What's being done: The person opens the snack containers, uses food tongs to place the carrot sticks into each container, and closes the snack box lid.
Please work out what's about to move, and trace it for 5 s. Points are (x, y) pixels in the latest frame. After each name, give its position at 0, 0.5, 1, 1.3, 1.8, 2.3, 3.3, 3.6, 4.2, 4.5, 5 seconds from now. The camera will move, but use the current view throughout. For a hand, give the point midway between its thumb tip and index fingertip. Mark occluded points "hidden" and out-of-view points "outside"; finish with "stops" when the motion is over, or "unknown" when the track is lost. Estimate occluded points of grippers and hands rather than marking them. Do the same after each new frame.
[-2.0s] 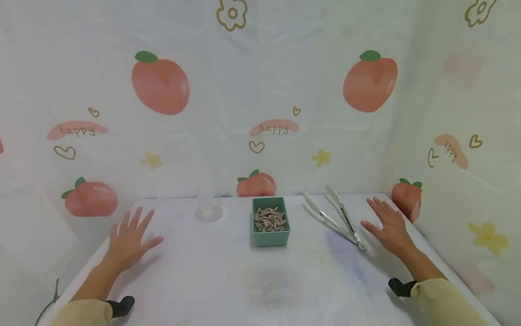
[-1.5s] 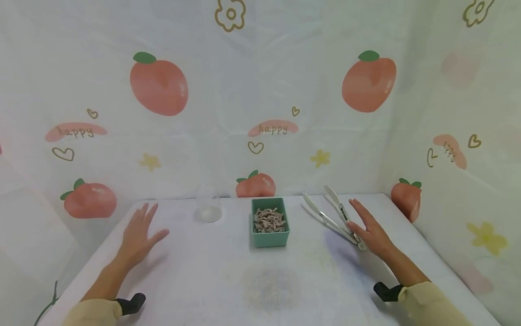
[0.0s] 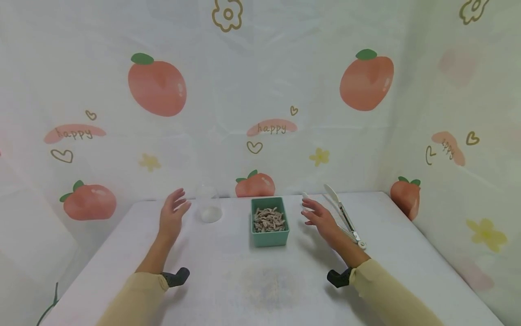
clear plastic jar: (209, 206) (209, 206) (209, 207) (209, 206) (209, 207) (213, 210) (220, 217) (225, 218) (231, 220) stops
clear round jar lid: (208, 191) (208, 191) (206, 191) (206, 191) (206, 192) (209, 194) (217, 200) (222, 201) (227, 202) (231, 203) (231, 203)
left hand: (182, 196) (190, 195) (198, 194) stops
right hand: (300, 206) (286, 212) (283, 217) stops

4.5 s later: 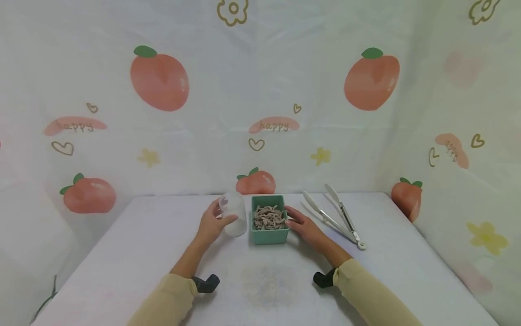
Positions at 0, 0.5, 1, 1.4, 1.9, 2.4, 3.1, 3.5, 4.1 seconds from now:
right hand: (282, 215) (283, 216) (283, 215) (282, 214) (276, 206) (261, 196) (237, 205) (231, 207) (228, 209)

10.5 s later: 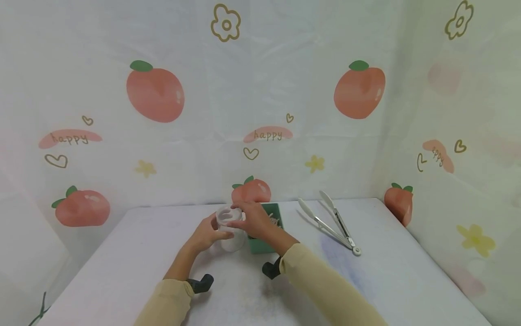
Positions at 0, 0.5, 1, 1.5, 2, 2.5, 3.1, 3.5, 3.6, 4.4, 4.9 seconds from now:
clear round jar lid: (229, 215) (230, 215) (228, 214) (228, 214) (229, 215) (230, 213) (232, 209) (237, 207) (239, 209) (259, 232) (265, 251)
right hand: (226, 217) (225, 218) (221, 219) (222, 217) (224, 217) (224, 216) (229, 210) (235, 211) (238, 214) (256, 241) (265, 255)

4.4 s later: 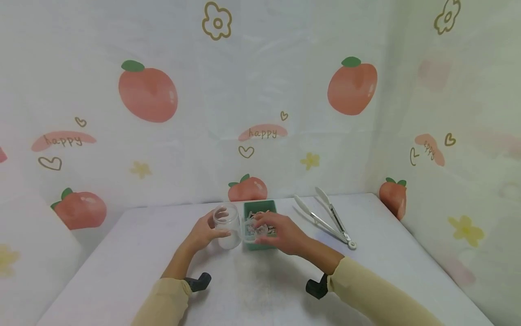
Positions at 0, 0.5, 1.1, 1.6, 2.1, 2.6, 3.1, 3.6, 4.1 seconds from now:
clear round jar lid: (255, 229) (261, 247) (267, 268) (269, 270) stops
right hand: (252, 238) (261, 252) (267, 267) (271, 274) (273, 272) (285, 252) (303, 229) (318, 217) (324, 217)

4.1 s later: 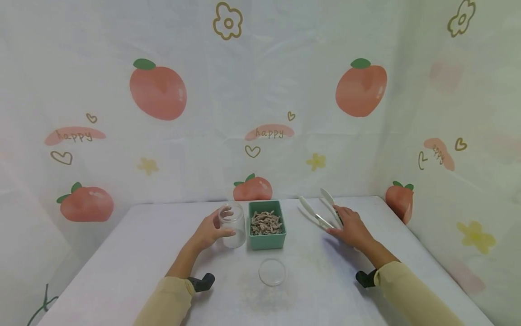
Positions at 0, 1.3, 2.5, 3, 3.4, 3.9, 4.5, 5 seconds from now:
metal tongs with white tips: (331, 219) (330, 219) (326, 219) (323, 209) (316, 201) (304, 205) (295, 218) (295, 215)
right hand: (329, 219) (338, 228) (340, 226) (338, 215) (334, 208) (323, 212) (317, 219) (316, 212)

